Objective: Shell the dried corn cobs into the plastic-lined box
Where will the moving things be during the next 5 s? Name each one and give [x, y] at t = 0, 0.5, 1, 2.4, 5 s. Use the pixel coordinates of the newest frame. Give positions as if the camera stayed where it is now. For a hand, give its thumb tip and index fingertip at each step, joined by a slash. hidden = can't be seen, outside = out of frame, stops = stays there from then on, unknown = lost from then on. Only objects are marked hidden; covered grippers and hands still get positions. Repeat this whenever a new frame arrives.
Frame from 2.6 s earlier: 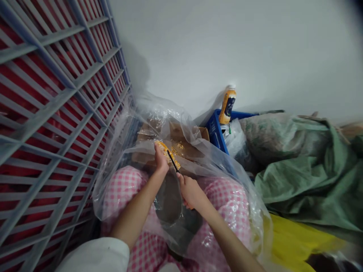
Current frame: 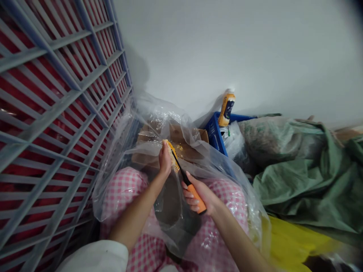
orange-handled screwdriver: [187, 182] [192, 188] [189, 184] [189, 177] [185, 175]
right hand: [187, 173]/[185, 188] [188, 179]/[187, 194] [186, 174]/[186, 191] [186, 170]/[185, 182] [183, 165]/[181, 180]

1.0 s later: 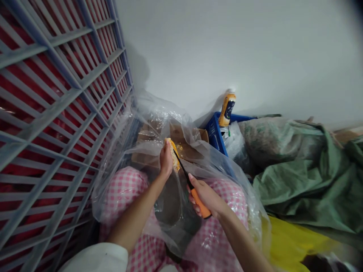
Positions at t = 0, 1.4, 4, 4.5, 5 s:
orange-handled screwdriver: [190, 184] [189, 177] [186, 175] [195, 174] [190, 177]
right hand: [187, 174]/[187, 191] [187, 169]/[186, 182] [183, 165]/[182, 179] [194, 165]/[192, 180] [187, 169]/[188, 184]

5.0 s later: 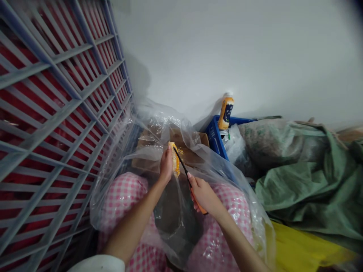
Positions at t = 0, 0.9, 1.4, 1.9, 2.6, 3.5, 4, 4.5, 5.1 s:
partly shelled corn cob: [175, 156] [173, 156] [174, 154] [171, 154] [170, 155] [168, 155] [168, 153] stops
orange-handled screwdriver: [189, 182] [201, 179] [197, 204] [189, 215] [183, 202] [180, 204] [184, 207] stops
left hand: [170, 146]/[174, 149] [169, 147]/[177, 151] [169, 145]/[177, 147] [163, 147]/[173, 147] [161, 150]/[170, 150] [160, 150]/[169, 150] unknown
right hand: [186, 174]/[187, 189] [201, 175]/[202, 185] [197, 195]/[203, 213] [188, 212]/[188, 227] [181, 203]/[181, 217] [178, 199]/[175, 216] [185, 192]/[179, 214] [180, 195]/[176, 212] [181, 196]/[178, 215]

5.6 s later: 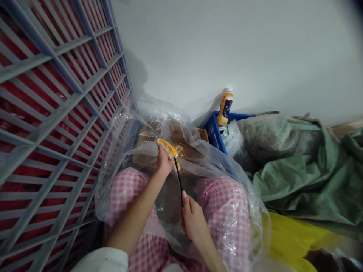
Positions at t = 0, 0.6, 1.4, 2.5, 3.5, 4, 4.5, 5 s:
orange-handled screwdriver: [182, 195] [182, 191] [182, 190] [186, 188] [191, 188] [189, 181] [192, 185] [190, 188]
right hand: [182, 191]/[178, 208] [180, 192]/[179, 201] [180, 185]/[178, 200] [184, 186]/[183, 199] [190, 179]/[188, 197] [189, 182]/[189, 192] [188, 180]/[192, 196] [186, 179]/[189, 196]

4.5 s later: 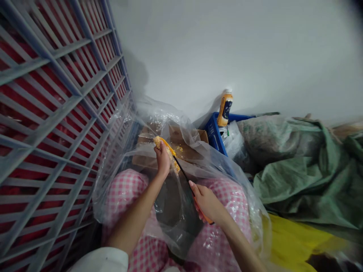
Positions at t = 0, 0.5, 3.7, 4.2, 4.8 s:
partly shelled corn cob: [165, 146] [165, 147] [177, 161] [186, 179] [172, 149]
orange-handled screwdriver: [191, 187] [189, 190] hidden [180, 162] [211, 171]
left hand: [161, 142]/[163, 146] [160, 142]/[162, 147] [176, 153]/[176, 152] [184, 169]/[182, 168] [163, 141]/[171, 143]

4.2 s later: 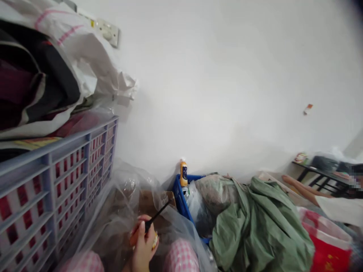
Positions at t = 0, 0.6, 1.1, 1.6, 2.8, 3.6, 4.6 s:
partly shelled corn cob: [154, 240] [143, 214] [135, 210] [133, 208] hidden [143, 212] [140, 211]
orange-handled screwdriver: [149, 223] [170, 222] [151, 254] [151, 257] [151, 260] [161, 260] [152, 269]
left hand: [153, 229]/[151, 229] [136, 206]/[143, 207] [128, 202]/[136, 200] [126, 200]/[132, 198] unknown
right hand: [140, 223]/[135, 220] [168, 214]/[161, 223] [148, 258]/outside [148, 258]/outside [149, 260]/outside [157, 254]/outside [147, 267]/outside

